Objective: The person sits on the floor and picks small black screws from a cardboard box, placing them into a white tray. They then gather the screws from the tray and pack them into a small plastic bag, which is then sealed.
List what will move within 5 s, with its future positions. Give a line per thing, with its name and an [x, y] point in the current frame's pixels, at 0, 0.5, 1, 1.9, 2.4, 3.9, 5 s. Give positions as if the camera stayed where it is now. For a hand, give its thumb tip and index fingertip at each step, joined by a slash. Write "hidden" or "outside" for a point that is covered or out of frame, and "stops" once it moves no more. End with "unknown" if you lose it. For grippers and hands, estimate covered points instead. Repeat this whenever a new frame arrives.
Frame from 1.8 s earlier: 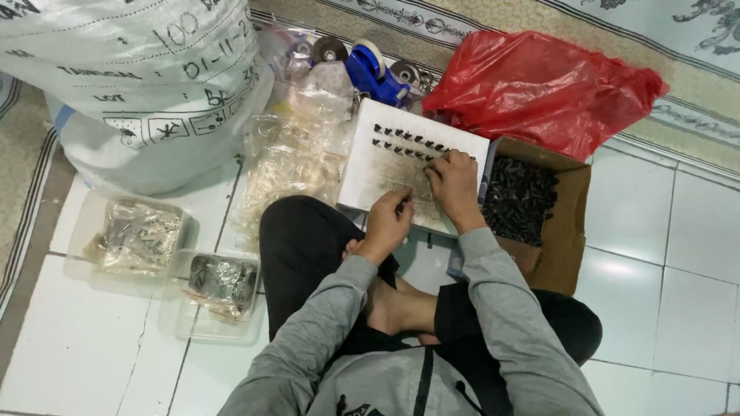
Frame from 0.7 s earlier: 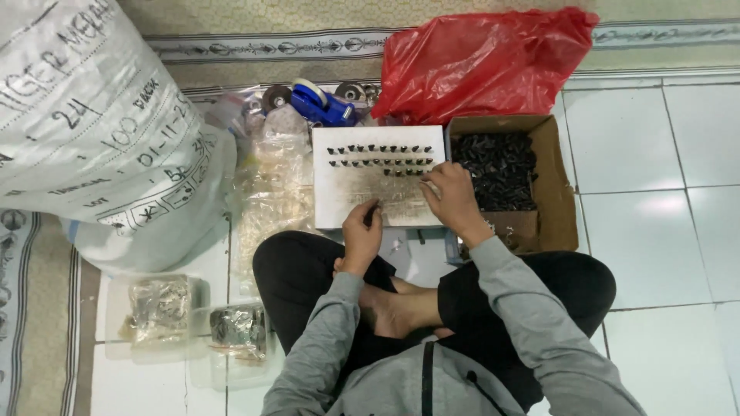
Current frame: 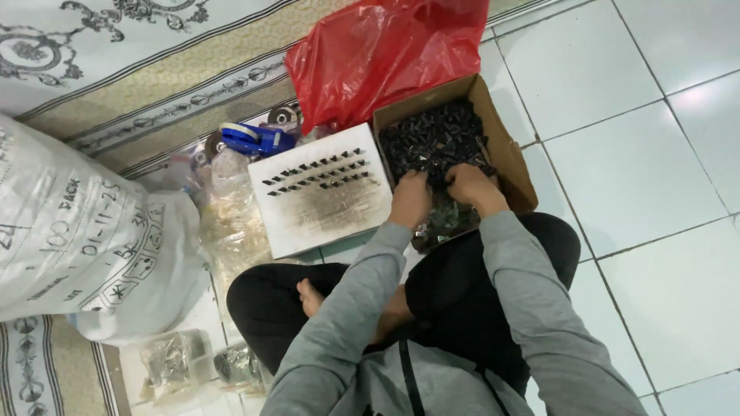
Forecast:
small black plastic part: hidden hidden hidden hidden [439, 163] [364, 234] [324, 248]
left hand: [424, 187]/[426, 180] [430, 171]/[435, 165] [426, 176]/[428, 167] [442, 164]/[439, 160] [444, 168]/[444, 163] [352, 237]/[353, 227] [316, 253]/[316, 243]
right hand: [451, 187]/[449, 179] [450, 176]/[450, 163] [451, 175]/[450, 168] [449, 165]/[452, 175] [456, 163]/[458, 171] [370, 226]/[369, 226] [332, 248]/[332, 246]

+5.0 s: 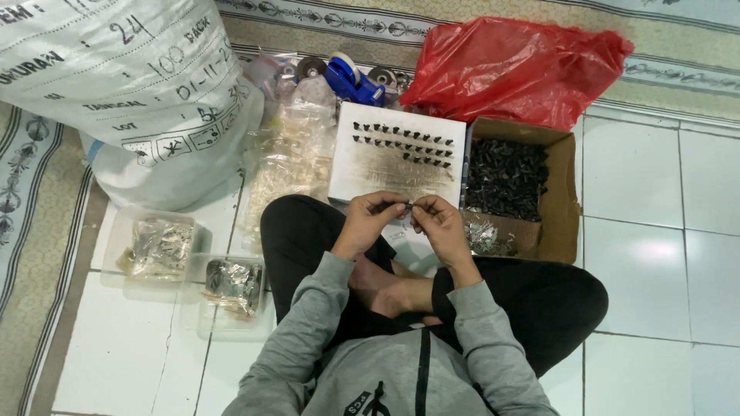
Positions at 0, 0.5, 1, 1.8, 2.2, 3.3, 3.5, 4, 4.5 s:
small black plastic part: [409, 205] [413, 208] [418, 208] [418, 208] [420, 209] [417, 215] [416, 214] [406, 175] [391, 148]
left hand: [404, 204]/[407, 196] [410, 209]/[414, 201] [414, 209]/[417, 200] [413, 209]/[417, 203] [415, 207]/[419, 199] [415, 216]/[416, 208] [414, 215]/[416, 206] [392, 208]/[392, 188] [390, 203]/[392, 193]
right hand: [413, 208]/[412, 206] [416, 212]/[418, 208] [422, 211]/[423, 204] [420, 211]/[421, 207] [423, 214]/[423, 208] [418, 218]/[419, 213] [417, 217]/[418, 210] [409, 178]/[409, 172] [396, 155]/[392, 147]

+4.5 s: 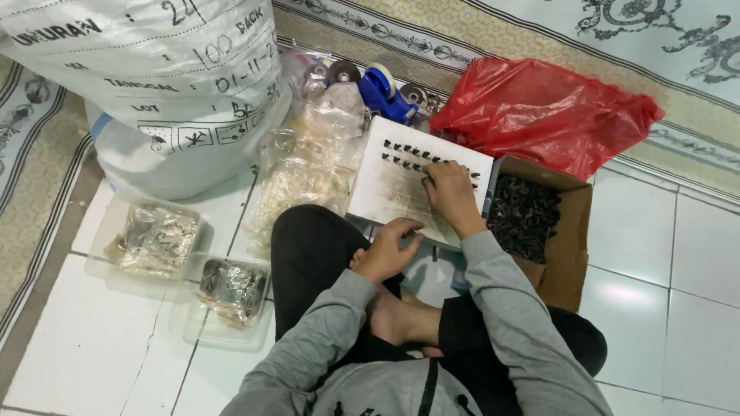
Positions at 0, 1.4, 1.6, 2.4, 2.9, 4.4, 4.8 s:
small black plastic part: hidden hidden hidden hidden hidden [479, 239] [436, 239]
left hand: [422, 234]/[424, 223] [441, 242]/[442, 235] [472, 251]/[476, 244] [510, 234]/[506, 236] [505, 236]/[506, 233] [478, 241]/[475, 232] [436, 241]/[435, 230]
right hand: [428, 181]/[425, 173] [534, 227]/[538, 219] [537, 253]/[539, 245] [525, 251]/[520, 240] [526, 241]/[519, 237] [513, 242]/[510, 239] [453, 241]/[449, 240]

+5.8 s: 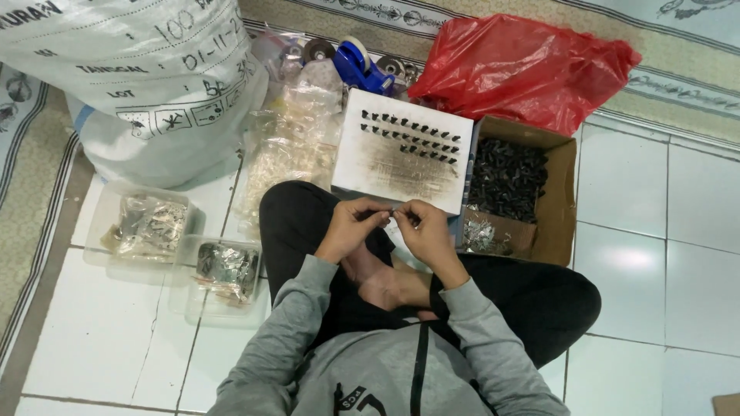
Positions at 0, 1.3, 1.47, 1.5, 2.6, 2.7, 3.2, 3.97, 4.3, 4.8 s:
small black plastic part: [391, 213] [396, 149] [393, 147] [393, 146] [398, 152] [397, 152] [395, 153] [403, 146] stops
left hand: [389, 214]/[392, 207] [383, 162]/[383, 151] [383, 155]/[385, 142] [383, 153]/[385, 141] [384, 145]/[386, 147] [385, 145]/[387, 147] [386, 147]/[387, 149] [383, 151]/[388, 141] [389, 157]/[390, 144] [390, 159]/[390, 144]
right hand: [396, 215]/[395, 216] [397, 149]/[399, 146] [395, 148]/[397, 145] [395, 148]/[396, 145] [397, 146]/[395, 147] [395, 146]/[393, 147] [391, 150]/[389, 153] [405, 147]/[407, 142] [405, 151]/[406, 148] [402, 153]/[404, 147]

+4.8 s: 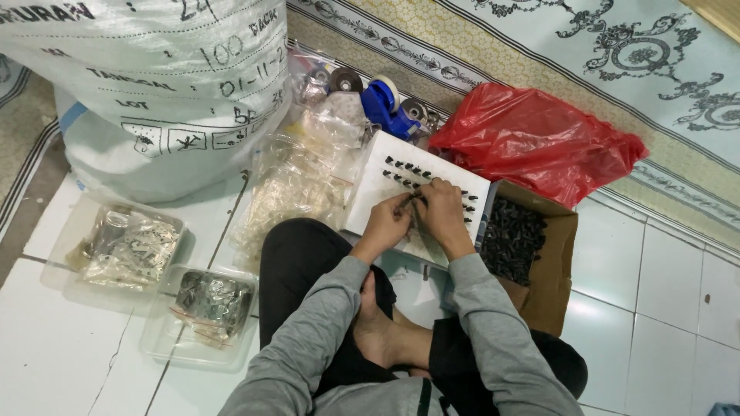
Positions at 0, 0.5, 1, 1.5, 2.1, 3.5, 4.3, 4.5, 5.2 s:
small black plastic part: hidden hidden hidden hidden hidden hidden [508, 257] [508, 262] [475, 287]
left hand: [413, 214]/[412, 196] [412, 214]/[411, 196] [411, 214]/[414, 199] [499, 270]/[501, 259] [491, 241]/[489, 245] [494, 247]/[493, 243] [508, 256]/[505, 255] [515, 266]/[511, 260] [480, 295]/[476, 292]
right hand: [417, 202]/[420, 197] [418, 202]/[419, 193] [483, 227]/[488, 222] [520, 274]/[520, 267] [501, 266]/[500, 254] [500, 252]/[494, 253] [513, 258]/[512, 261] [502, 263]/[495, 270] [474, 292]/[472, 287]

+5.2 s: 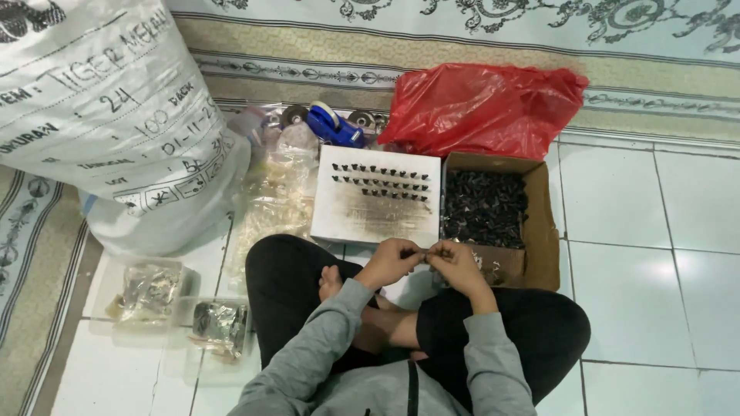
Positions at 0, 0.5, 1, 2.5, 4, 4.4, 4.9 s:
small black plastic part: [424, 252] [402, 248] [391, 242] [374, 240] [341, 189] stops
left hand: [422, 256]/[423, 255] [399, 250]/[403, 247] [382, 242]/[385, 234] [372, 242]/[373, 232] [351, 220]/[344, 199] [353, 221]/[346, 201] [353, 222]/[350, 204]
right hand: [428, 257]/[428, 254] [408, 252]/[407, 244] [405, 237]/[401, 238] [384, 240]/[381, 242] [350, 190]/[351, 187] [351, 191]/[352, 186] [364, 189]/[361, 183]

